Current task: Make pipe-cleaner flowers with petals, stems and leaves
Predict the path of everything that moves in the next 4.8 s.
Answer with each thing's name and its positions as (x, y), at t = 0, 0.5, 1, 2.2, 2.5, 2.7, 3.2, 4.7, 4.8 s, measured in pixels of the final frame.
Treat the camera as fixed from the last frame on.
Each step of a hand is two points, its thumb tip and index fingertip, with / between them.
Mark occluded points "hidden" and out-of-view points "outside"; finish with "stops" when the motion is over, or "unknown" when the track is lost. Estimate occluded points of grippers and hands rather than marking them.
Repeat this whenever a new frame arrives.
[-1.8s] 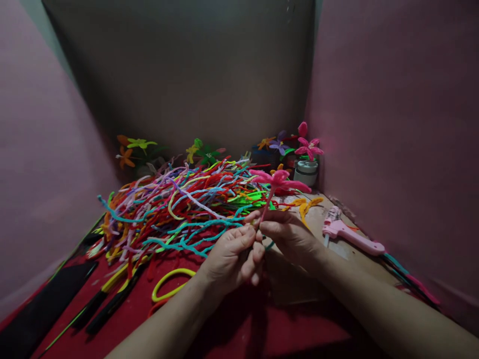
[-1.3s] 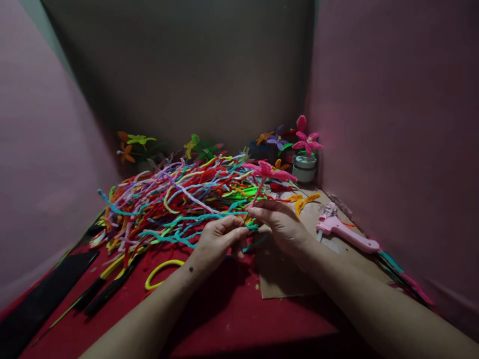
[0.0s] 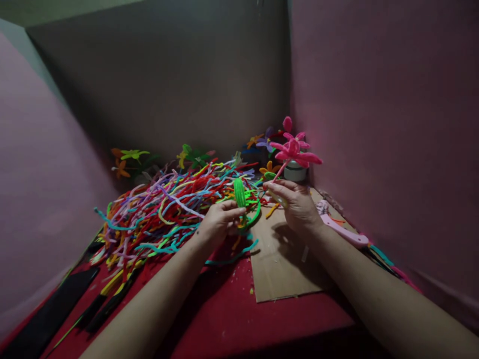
pink pipe-cleaner flower: (293, 156) (273, 167) (255, 181) (253, 182) (254, 183) (258, 185) (258, 186) (250, 184) (248, 182)
left hand: (248, 210)/(241, 211) (240, 212)/(238, 213) (241, 213)/(235, 216) (248, 219)/(243, 225) (246, 217)/(241, 218) (247, 220)/(245, 221) (243, 223)/(244, 223) stops
right hand: (269, 184)/(266, 183) (256, 199)/(256, 202) (246, 215)/(245, 215) (244, 220)/(244, 217) (246, 216)/(242, 218) (246, 216)/(243, 219) (248, 217)/(240, 221) (242, 219)/(236, 220) (241, 219)/(236, 218)

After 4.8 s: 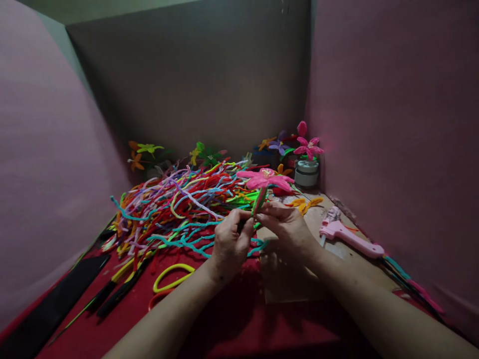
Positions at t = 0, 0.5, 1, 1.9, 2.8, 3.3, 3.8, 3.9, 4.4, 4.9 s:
pink pipe-cleaner flower: (265, 182) (264, 176) (266, 178) (281, 184) (289, 183) (283, 181) (286, 180) (286, 185) (285, 189) (277, 181)
green pipe-cleaner leaf: (260, 199) (266, 194) (274, 196) (289, 211) (284, 203) (268, 201) (269, 197) (269, 202) (263, 194) (262, 196)
left hand: (255, 222)/(256, 222) (257, 217)/(255, 222) (258, 219)/(258, 228) (258, 230)/(254, 241) (263, 239)/(256, 252) (252, 222)/(255, 230) (261, 229)/(255, 240) (262, 236)/(255, 245) (255, 223)/(256, 232) (260, 229)/(259, 239)
right hand: (256, 217)/(251, 216) (258, 217)/(254, 211) (258, 219)/(254, 211) (256, 220)/(248, 206) (260, 229)/(258, 226) (254, 224)/(253, 218) (260, 226)/(254, 213) (260, 234)/(254, 224) (257, 218)/(251, 216) (258, 225)/(255, 218)

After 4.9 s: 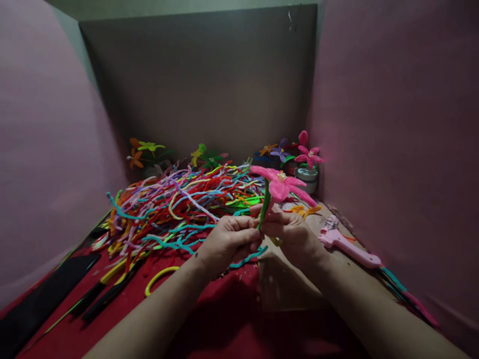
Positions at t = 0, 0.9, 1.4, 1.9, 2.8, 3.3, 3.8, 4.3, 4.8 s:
pink pipe-cleaner flower: (281, 186) (282, 185) (278, 186) (280, 185) (290, 187) (283, 188) (286, 186) (291, 190) (279, 180)
green pipe-cleaner leaf: (266, 200) (276, 208) (278, 203) (288, 205) (271, 202) (263, 195) (266, 195) (274, 196) (270, 203)
small roll of clear tape: hidden hidden hidden (260, 223) (269, 233) (274, 237) hidden hidden hidden
left hand: (262, 233)/(260, 244) (265, 235)/(259, 245) (258, 227)/(256, 239) (266, 242)/(260, 252) (261, 241)/(254, 249) (259, 229)/(258, 230) (261, 227)/(256, 239) (258, 230)/(259, 230) (259, 226)/(254, 234)

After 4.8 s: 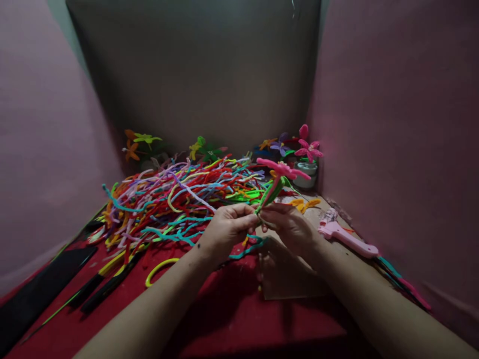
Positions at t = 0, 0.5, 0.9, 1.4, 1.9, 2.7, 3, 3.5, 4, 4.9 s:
pink pipe-cleaner flower: (281, 171) (288, 177) (280, 166) (287, 172) (284, 172) (281, 171) (278, 171) (283, 169) (291, 176) (292, 181)
green pipe-cleaner leaf: (272, 193) (287, 197) (277, 184) (271, 186) (266, 180) (268, 187) (278, 192) (284, 187) (278, 191) (275, 186)

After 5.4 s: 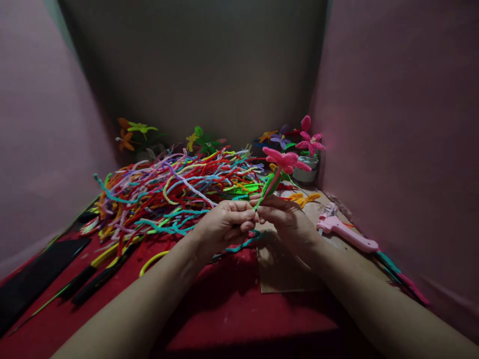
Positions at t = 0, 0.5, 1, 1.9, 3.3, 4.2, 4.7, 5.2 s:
pink pipe-cleaner flower: (284, 164) (284, 165) (292, 169) (290, 166) (285, 171) (293, 169) (287, 164) (292, 170)
green pipe-cleaner leaf: (269, 185) (280, 183) (291, 189) (279, 181) (269, 177) (293, 187) (282, 181) (276, 177)
right hand: (257, 211)/(250, 205) (258, 207)/(249, 204) (259, 208)/(259, 210) (258, 204)/(251, 208) (257, 210)/(261, 217) (260, 206)/(259, 209) (260, 208)/(256, 210) (259, 209)/(261, 212)

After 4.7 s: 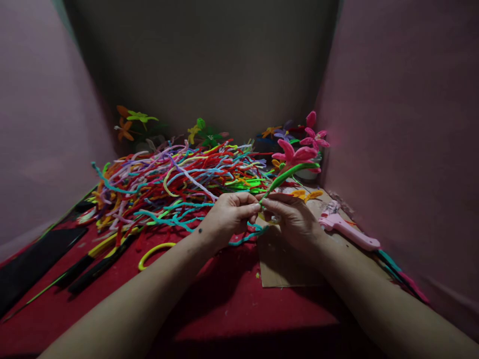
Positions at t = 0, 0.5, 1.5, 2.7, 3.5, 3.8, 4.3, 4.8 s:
pink pipe-cleaner flower: (294, 158) (297, 164) (294, 163) (309, 166) (300, 159) (298, 157) (296, 159) (294, 168)
green pipe-cleaner leaf: (288, 175) (281, 171) (282, 184) (300, 180) (285, 182) (291, 179) (290, 175) (276, 173)
left hand: (265, 207)/(260, 214) (262, 214)/(263, 216) (260, 204)/(259, 213) (262, 208)/(261, 214) (263, 209)/(263, 214) (266, 204)/(270, 214) (256, 208)/(259, 214) (262, 213)/(258, 223)

